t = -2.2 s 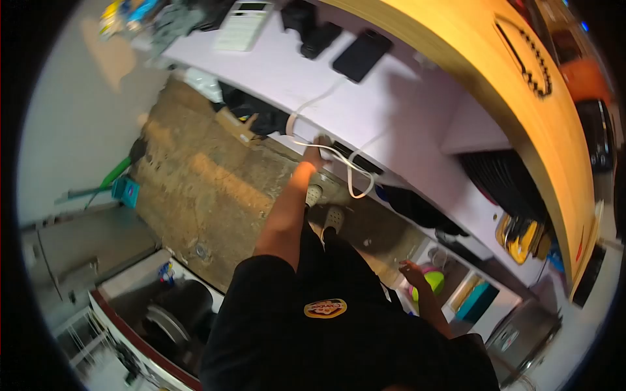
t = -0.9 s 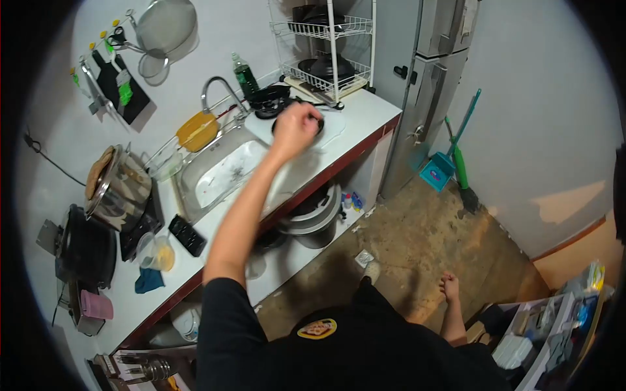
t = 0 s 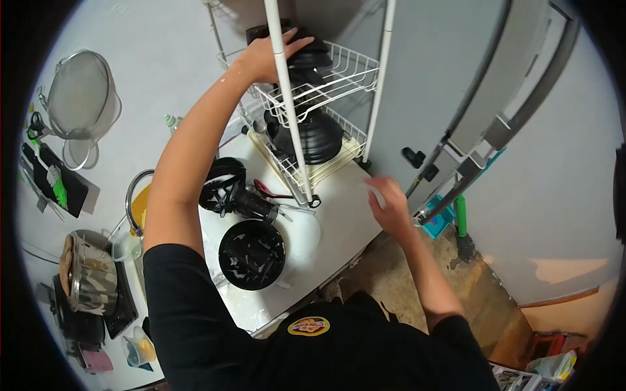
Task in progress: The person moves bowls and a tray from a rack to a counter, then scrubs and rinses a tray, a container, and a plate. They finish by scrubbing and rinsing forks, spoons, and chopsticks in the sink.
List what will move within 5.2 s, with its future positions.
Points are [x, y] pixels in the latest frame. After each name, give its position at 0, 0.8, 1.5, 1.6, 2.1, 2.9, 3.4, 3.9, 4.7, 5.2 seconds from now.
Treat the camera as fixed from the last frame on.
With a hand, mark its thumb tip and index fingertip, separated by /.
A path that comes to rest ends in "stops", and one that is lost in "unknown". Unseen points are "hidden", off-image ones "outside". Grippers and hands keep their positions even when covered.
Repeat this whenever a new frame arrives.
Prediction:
stack of black bowls: [307, 54] [289, 20] [166, 137] [160, 187] outside outside hidden hidden hidden hidden
black bowl: [307, 132] [300, 126] [313, 129] [328, 132] [378, 161] outside hidden hidden outside outside
left hand: [282, 68]/[312, 37] [256, 36]/[279, 7] [146, 197]/[125, 160] [144, 243]/[119, 222] outside outside unknown
right hand: [374, 193]/[370, 181] [314, 147]/[291, 126] [336, 158]/[316, 144] [346, 162]/[327, 145] [392, 209]/[396, 170] outside unknown

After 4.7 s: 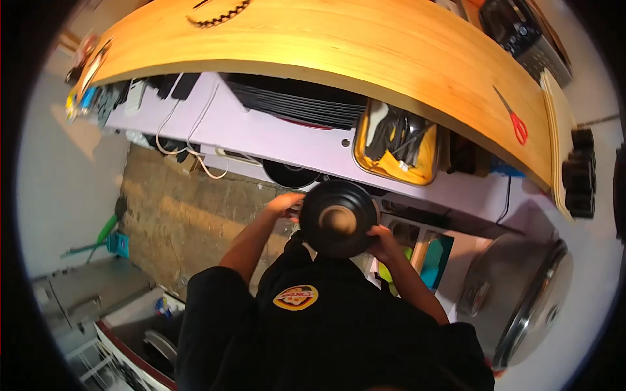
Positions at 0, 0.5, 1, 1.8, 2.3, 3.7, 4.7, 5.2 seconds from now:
black bowl: [337, 218] [292, 170] stops
bunch of black ladles: [99, 381] [99, 381] [99, 381] [99, 381] [99, 381] [99, 381] hidden outside
left hand: [307, 195]/[310, 202] [230, 264]/[232, 262] [211, 309]/[213, 306] [135, 330]/[135, 327] [106, 364]/[104, 361] [108, 373]/[107, 374] unknown
right hand: [370, 231]/[362, 224] [318, 187]/[322, 182] [302, 190]/[313, 172] [138, 232]/[140, 232] [99, 346]/[98, 348] [105, 356]/[104, 366] [108, 360]/[105, 369] [104, 364]/[105, 371]

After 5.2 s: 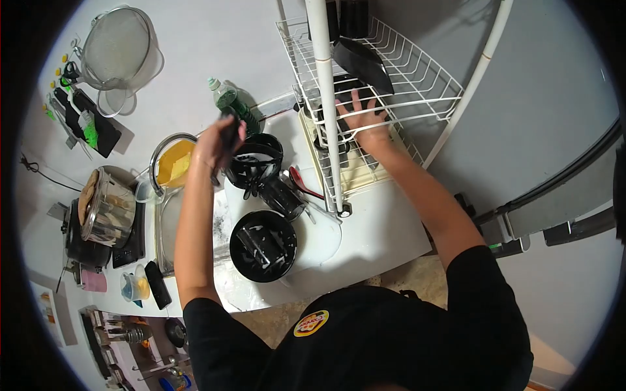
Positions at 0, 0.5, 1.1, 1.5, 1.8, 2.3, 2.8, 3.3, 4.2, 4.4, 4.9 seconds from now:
stack of black ribbed bowls: [350, 109] [377, 124] [411, 222] [423, 253] [414, 258] [383, 272] [271, 370] outside outside outside hidden
bunch of black ladles: [228, 139] [282, 132] [331, 129] [294, 149] [302, 157] [224, 200] outside outside hidden hidden hidden
left hand: [230, 117]/[236, 120] [313, 98]/[311, 99] [332, 106]/[325, 100] [311, 153]/[320, 143] [326, 144]/[330, 135] [227, 182]/[231, 161] outside outside unknown
right hand: [356, 120]/[339, 101] [397, 144]/[409, 112] [430, 249]/[440, 225] [434, 279]/[449, 260] [423, 289]/[435, 269] [407, 293]/[407, 266] [281, 384]/[262, 371] outside outside outside outside

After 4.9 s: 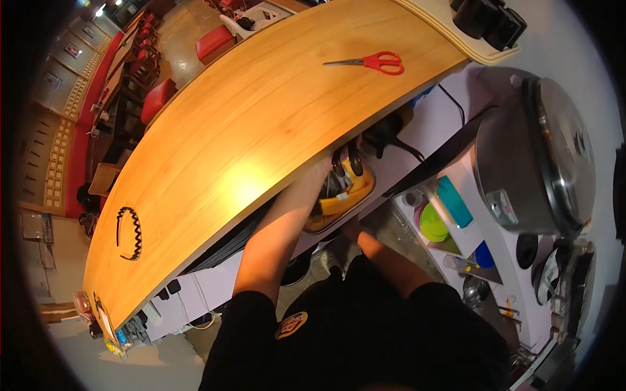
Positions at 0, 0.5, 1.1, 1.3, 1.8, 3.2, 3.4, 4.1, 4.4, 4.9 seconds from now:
metal cutlery tray with yellow cloth: [340, 191] [340, 191] [327, 196] [320, 182] hidden hidden hidden hidden hidden hidden
left hand: [334, 113]/[348, 111] [361, 101]/[358, 100] [297, 231]/[297, 221] [264, 302]/[259, 293] outside unknown
right hand: [331, 215]/[337, 199] [402, 206]/[397, 207] [356, 217]/[350, 202] [340, 204]/[335, 196] [270, 322]/[251, 316] outside outside outside outside outside

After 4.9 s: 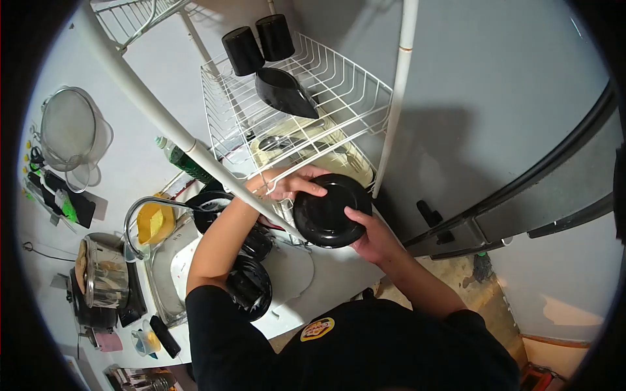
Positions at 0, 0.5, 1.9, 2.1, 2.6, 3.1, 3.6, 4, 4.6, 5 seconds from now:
small black plate: [332, 210] [374, 244] [386, 264] [374, 272] outside outside outside hidden hidden hidden
black boat-shaped dish: [285, 92] [285, 92] [281, 82] [226, 72] outside outside outside hidden hidden hidden
metal spoon: [277, 143] hidden [280, 68] [132, 84] outside outside outside hidden hidden hidden
left hand: [301, 193]/[321, 177] [298, 137]/[295, 126] [254, 96]/[263, 56] [205, 94]/[196, 58] outside outside unknown
right hand: [350, 207]/[338, 204] [391, 249]/[388, 236] [403, 271]/[395, 256] [389, 285]/[384, 275] outside outside outside unknown

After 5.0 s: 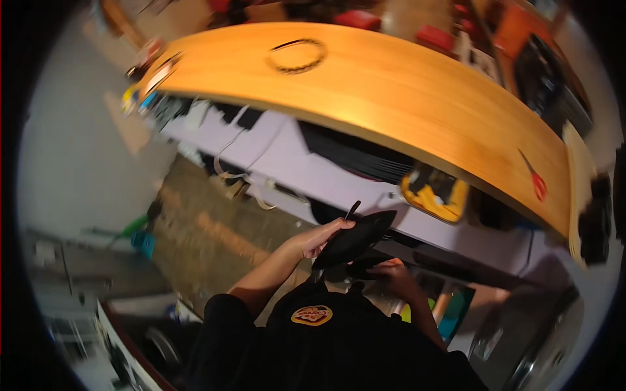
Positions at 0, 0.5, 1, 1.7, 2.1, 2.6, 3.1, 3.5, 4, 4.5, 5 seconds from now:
small black plate: [370, 268] [200, 256] [152, 222] [128, 153] [131, 138] [134, 170] [142, 257] [208, 324] [332, 369] [407, 335] [406, 318]
black boat-shaped dish: [355, 239] [180, 252] [121, 224] [107, 98] [139, 88] hidden hidden hidden hidden hidden hidden
metal spoon: [350, 212] [168, 241] [120, 235] [102, 96] [103, 92] [104, 86] [103, 194] [197, 256] hidden hidden hidden
left hand: [349, 223]/[356, 242] [167, 246]/[186, 250] [114, 226]/[124, 224] [106, 93]/[109, 100] [142, 84]/[141, 86] [102, 92]/[106, 88] [104, 195]/[102, 197] [208, 295]/[219, 298] [446, 188]/[449, 185] [418, 264]/[427, 255] [429, 240]/[433, 226]
right hand: [383, 283]/[370, 272] [217, 256]/[201, 257] [160, 219]/[153, 223] [133, 154]/[127, 153] [132, 146]/[129, 139] [132, 184]/[132, 171] [142, 273]/[139, 259] [201, 335]/[204, 328] [321, 383]/[331, 375] [406, 352]/[408, 339] [404, 332]/[405, 319]

